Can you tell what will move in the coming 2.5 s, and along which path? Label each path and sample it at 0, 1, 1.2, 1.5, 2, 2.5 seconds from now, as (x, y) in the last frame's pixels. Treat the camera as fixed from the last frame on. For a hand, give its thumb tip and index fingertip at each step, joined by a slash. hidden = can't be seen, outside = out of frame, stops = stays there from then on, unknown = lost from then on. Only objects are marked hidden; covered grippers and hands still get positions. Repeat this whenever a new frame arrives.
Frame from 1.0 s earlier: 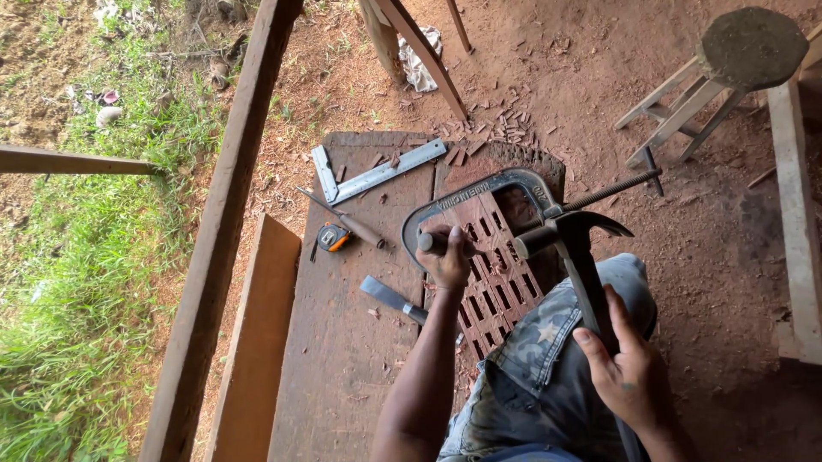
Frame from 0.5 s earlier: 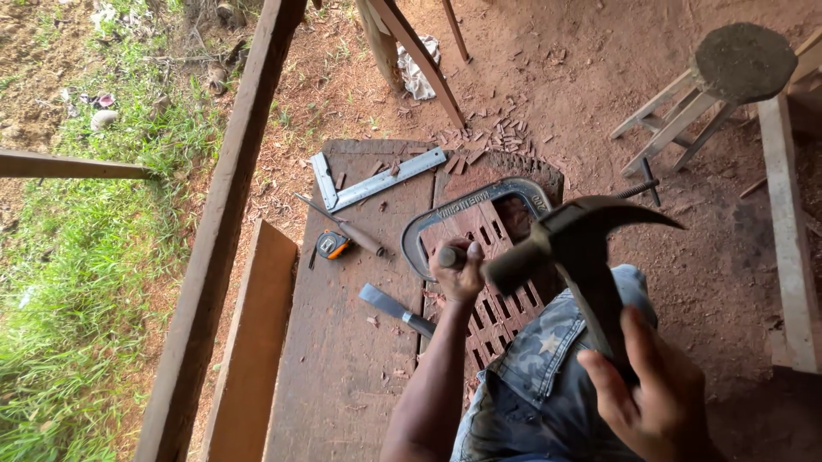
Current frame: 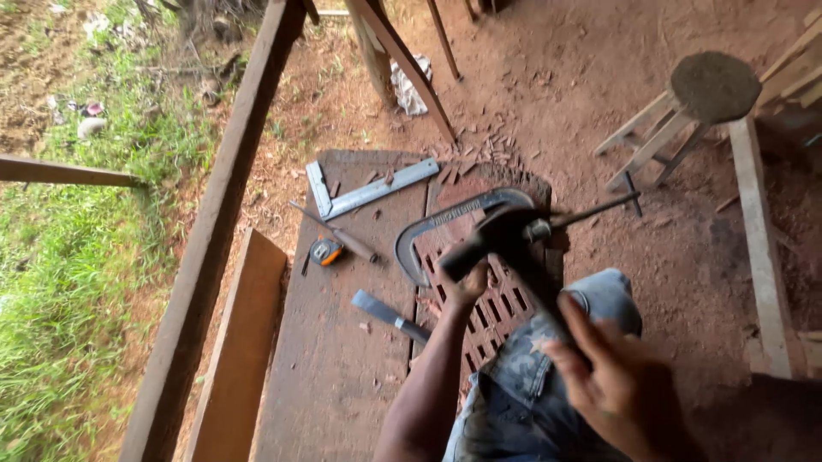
black claw hammer: (529, 271) (563, 267) (555, 274) (566, 276) stops
chisel with round wooden handle: (455, 264) (468, 270) (471, 282) (477, 292) (442, 216) (476, 256)
left hand: (485, 258)/(482, 250) (494, 255)/(482, 262) (498, 274)/(486, 272) (496, 265)/(482, 272) (456, 206)/(456, 213) (485, 267)/(466, 263)
right hand: (554, 348)/(569, 293) (568, 331)/(587, 288) (561, 336)/(579, 293) stops

